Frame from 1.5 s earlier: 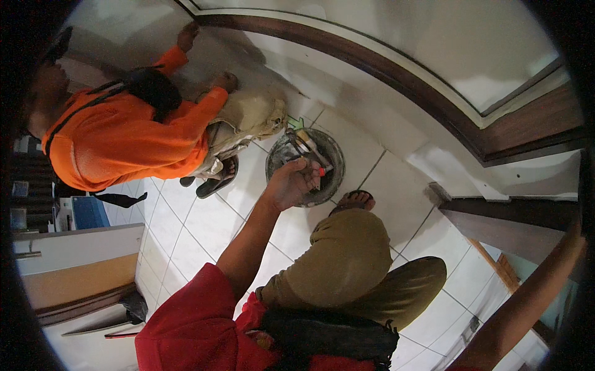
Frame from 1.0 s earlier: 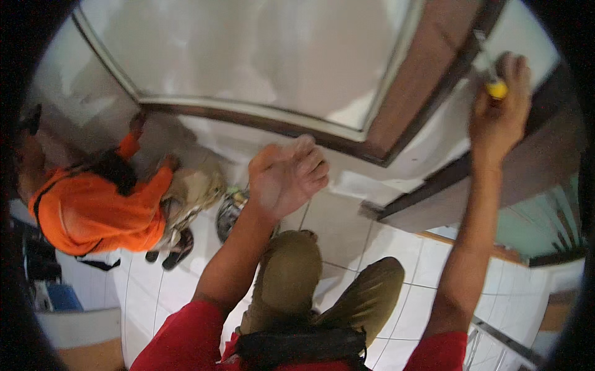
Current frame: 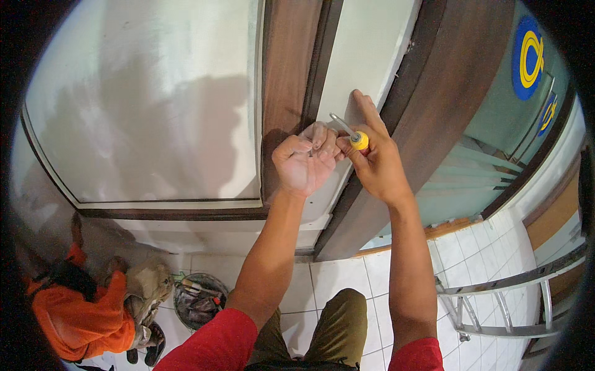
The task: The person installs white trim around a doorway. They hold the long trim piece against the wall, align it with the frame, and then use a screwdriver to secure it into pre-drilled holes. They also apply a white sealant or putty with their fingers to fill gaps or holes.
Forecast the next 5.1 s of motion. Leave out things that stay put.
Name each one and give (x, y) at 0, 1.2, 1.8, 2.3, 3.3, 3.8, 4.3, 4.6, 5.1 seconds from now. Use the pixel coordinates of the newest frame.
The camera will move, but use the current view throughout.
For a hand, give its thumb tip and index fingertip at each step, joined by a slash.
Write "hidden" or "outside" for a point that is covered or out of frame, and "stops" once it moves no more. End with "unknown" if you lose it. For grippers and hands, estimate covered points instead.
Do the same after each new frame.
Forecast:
red and yellow screwdriver: (359, 140) (369, 135) (367, 136) (345, 174) (346, 173) (349, 177) (387, 172) (443, 53) outside
small dark screw: (311, 152) (335, 133) (329, 127) (324, 123) (325, 127) (328, 136) (411, 123) (474, 34) hidden
left hand: (304, 143)/(312, 147) (304, 138)/(308, 130) (328, 127)/(332, 128) (315, 118)/(320, 122) (318, 119)/(318, 126) (322, 125)/(328, 129) (319, 117)/(330, 131) (325, 155)/(325, 163) unknown
right hand: (346, 144)/(347, 134) (346, 139)/(348, 134) (346, 138)/(345, 130) (341, 175)/(343, 176) (343, 177)/(343, 168) (347, 180)/(351, 164) (366, 157)/(371, 153) (417, 38)/(420, 23) outside

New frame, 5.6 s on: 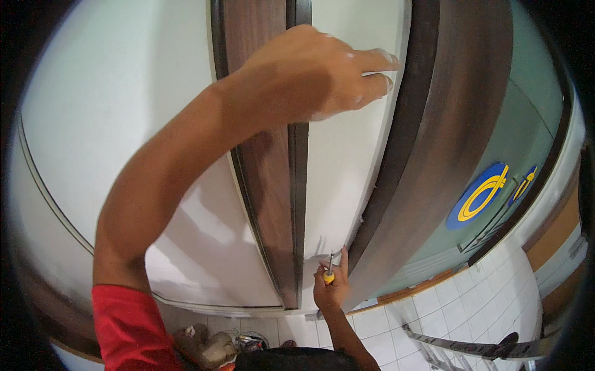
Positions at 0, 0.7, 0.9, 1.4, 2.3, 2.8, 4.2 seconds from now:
red and yellow screwdriver: (329, 275) (330, 279) (333, 283) (357, 277) (373, 232) (374, 222) (367, 213)
small dark screw: hidden hidden hidden (363, 220) (338, 171) (334, 170) (326, 167)
left hand: (365, 85)/(374, 80) (350, 94)/(374, 58) (348, 94)/(370, 58) (362, 95)/(373, 59) (379, 83)/(379, 60) (385, 62)/(376, 58) (392, 62)/(388, 62)
right hand: (323, 268)/(324, 263) (319, 276)/(318, 269) (325, 274)/(327, 266) (345, 283)/(355, 275) (377, 249)/(388, 229) (381, 243)/(389, 219) (372, 228)/(386, 214)

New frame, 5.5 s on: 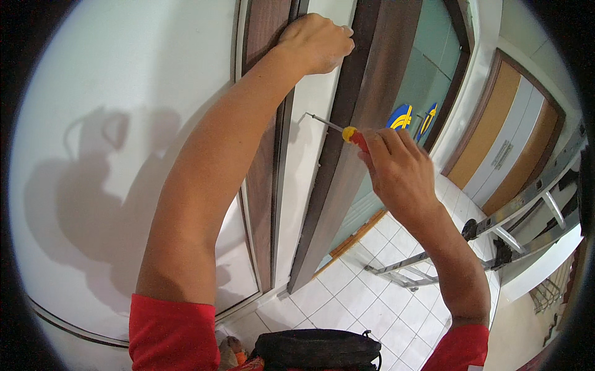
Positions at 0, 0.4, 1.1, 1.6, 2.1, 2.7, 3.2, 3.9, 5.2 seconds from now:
red and yellow screwdriver: (350, 134) (350, 133) (347, 136) (348, 135) (371, 172) (316, 173) (317, 173) (342, 154) (336, 162)
left hand: (335, 48)/(331, 44) (339, 48)/(336, 43) (333, 50)/(332, 50) (335, 49)/(331, 47) (334, 47)/(332, 39) (322, 51)/(324, 43) (263, 224)/(266, 225) (288, 309)/(282, 303) (303, 191)/(284, 183)
right hand: (365, 152)/(369, 139) (365, 153)/(366, 140) (363, 154)/(368, 146) (368, 133)/(364, 147) (359, 176)/(356, 179) (305, 170)/(314, 144) (309, 172)/(311, 152) (328, 158)/(344, 129) (328, 161)/(329, 150)

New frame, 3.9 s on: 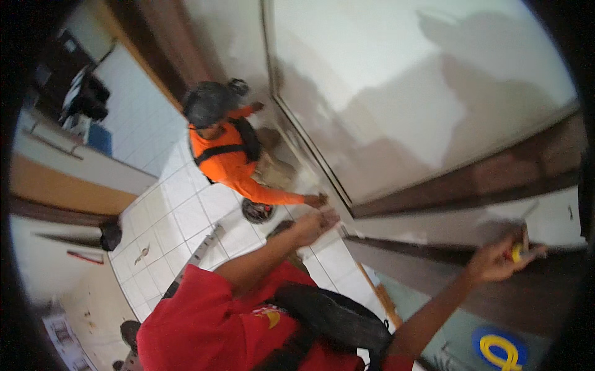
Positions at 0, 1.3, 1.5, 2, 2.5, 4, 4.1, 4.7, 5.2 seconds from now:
red and yellow screwdriver: (517, 253) (511, 245) (517, 250) (504, 232) (501, 227) (496, 239) (498, 243) (525, 264) (512, 234)
left hand: (333, 221)/(339, 216) (492, 197)/(488, 181) (535, 205)/(527, 189) (535, 177)/(532, 164) unknown
right hand: (513, 236)/(541, 248) (512, 236)/(523, 233) (520, 241)/(530, 239) (505, 226)/(515, 221) (500, 221)/(513, 215) (502, 221)/(507, 220) (504, 226)/(509, 226) (521, 266)/(526, 264) (510, 212)/(506, 231)

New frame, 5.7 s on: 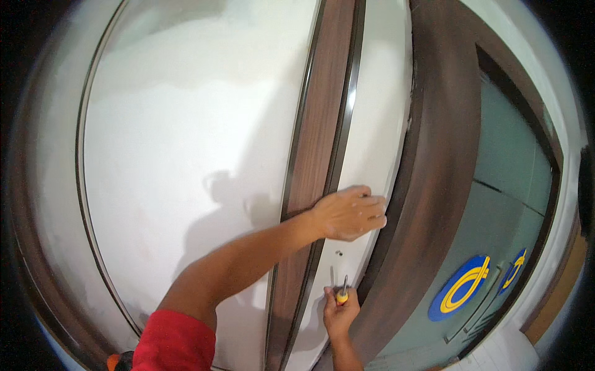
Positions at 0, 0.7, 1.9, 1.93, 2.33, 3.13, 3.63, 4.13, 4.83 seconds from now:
red and yellow screwdriver: (342, 296) (358, 309) (365, 281) (364, 281) (363, 277) (357, 278) (365, 277) (363, 276) (362, 281)
small dark screw: (340, 253) (340, 253) (347, 252) (347, 252) (349, 251) (348, 251) (351, 252) stops
left hand: (372, 224)/(376, 221) (370, 215)/(376, 214) (385, 217)/(388, 217) (385, 216)/(388, 217) (386, 216)/(390, 217) stops
right hand: (330, 288)/(337, 296) (360, 310)/(356, 316) (372, 295)/(372, 275) (372, 295)/(371, 275) (367, 288)/(380, 279) (365, 300)/(368, 282) (377, 293)/(387, 278) (367, 296)/(383, 288) (373, 305)/(380, 284)

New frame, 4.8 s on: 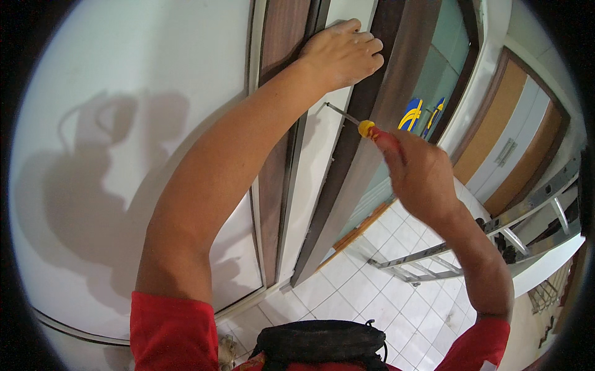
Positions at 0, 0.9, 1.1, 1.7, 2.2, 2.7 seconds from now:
red and yellow screwdriver: (367, 129) (366, 125) (365, 125) (364, 129) (361, 127) (373, 140)
right hand: (390, 150)/(390, 127) (395, 141)/(396, 125) (393, 149)/(390, 137) (389, 152)/(391, 136) (378, 144)/(382, 124) (387, 162)/(393, 149)

